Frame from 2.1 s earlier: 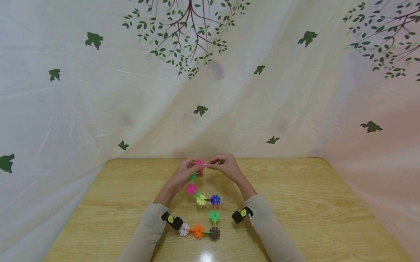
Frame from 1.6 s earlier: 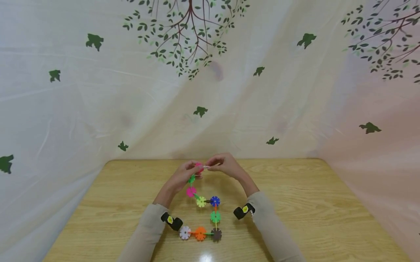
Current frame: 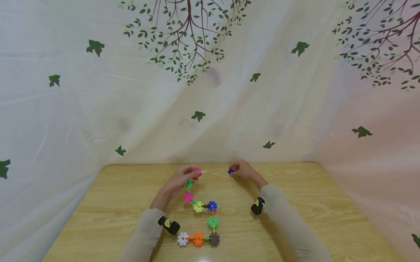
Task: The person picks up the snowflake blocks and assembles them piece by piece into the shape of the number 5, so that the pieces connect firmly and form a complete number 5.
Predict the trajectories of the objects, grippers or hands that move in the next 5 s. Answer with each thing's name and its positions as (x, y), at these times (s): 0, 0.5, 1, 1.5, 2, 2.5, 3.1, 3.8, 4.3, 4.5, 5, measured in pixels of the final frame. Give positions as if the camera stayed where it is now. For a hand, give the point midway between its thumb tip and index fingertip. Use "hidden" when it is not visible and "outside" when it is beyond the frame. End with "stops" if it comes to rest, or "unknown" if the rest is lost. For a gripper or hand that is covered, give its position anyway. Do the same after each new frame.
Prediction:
multicolored snowflake block assembly: (199, 207) (198, 206) (197, 204) (196, 204) (197, 205) (195, 204) (196, 203) (197, 203) (197, 203) (198, 203) (201, 198)
blue snowflake block: (231, 172) (229, 175) (218, 171) (212, 169) (211, 170) (210, 171) (210, 171) (209, 170) (209, 169) (210, 169) (215, 167)
left hand: (201, 172) (201, 170) (201, 170) (199, 169) (200, 169) (202, 170) (202, 168) (202, 168) (202, 168) (201, 167) (191, 167)
right hand: (231, 173) (229, 175) (219, 170) (213, 167) (212, 168) (210, 169) (211, 169) (210, 168) (210, 167) (211, 167) (216, 165)

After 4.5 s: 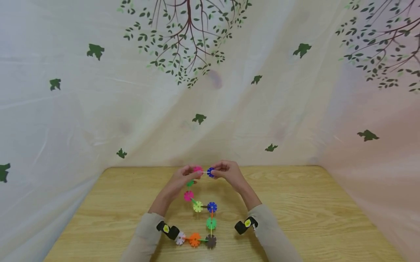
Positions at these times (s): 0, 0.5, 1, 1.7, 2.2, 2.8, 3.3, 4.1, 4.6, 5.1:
multicolored snowflake block assembly: (198, 207) (201, 202) (205, 197) (208, 198) (208, 199) (208, 199) (209, 200) (212, 200) (212, 200) (209, 198)
blue snowflake block: (211, 172) (216, 170) (221, 166) (223, 168) (224, 169) (225, 169) (227, 172) (238, 179) (243, 186) (243, 196)
left hand: (202, 170) (192, 170) (191, 188) (189, 208) (188, 216) (188, 219) (187, 216) (186, 205) (185, 199) (185, 189)
right hand: (212, 170) (217, 168) (222, 164) (225, 166) (225, 166) (226, 167) (229, 169) (239, 178) (243, 186) (245, 196)

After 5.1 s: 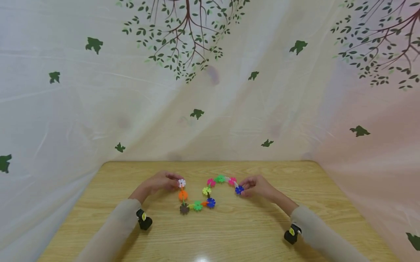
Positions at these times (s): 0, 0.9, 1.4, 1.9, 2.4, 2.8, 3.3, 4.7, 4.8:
blue snowflake block: (240, 190) (237, 202) (235, 206) (235, 207) (235, 207) (235, 207) (235, 207) (233, 211) (233, 213)
left hand: (183, 183) (186, 176) (187, 177) (187, 176) (184, 176) (177, 181) (175, 188) (178, 193) (179, 192)
right hand: (242, 190) (240, 202) (238, 206) (238, 207) (240, 202) (240, 186) (232, 181) (229, 188) (230, 189)

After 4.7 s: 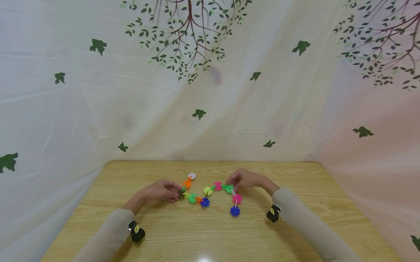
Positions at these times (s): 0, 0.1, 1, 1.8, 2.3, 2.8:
blue snowflake block: (235, 211) (234, 213) (222, 220) (205, 226) (200, 224) (198, 221)
left hand: (180, 193) (181, 191) (188, 182) (194, 176) (196, 175) (196, 173)
right hand: (230, 188) (231, 189) (234, 200) (227, 212) (224, 213) (223, 213)

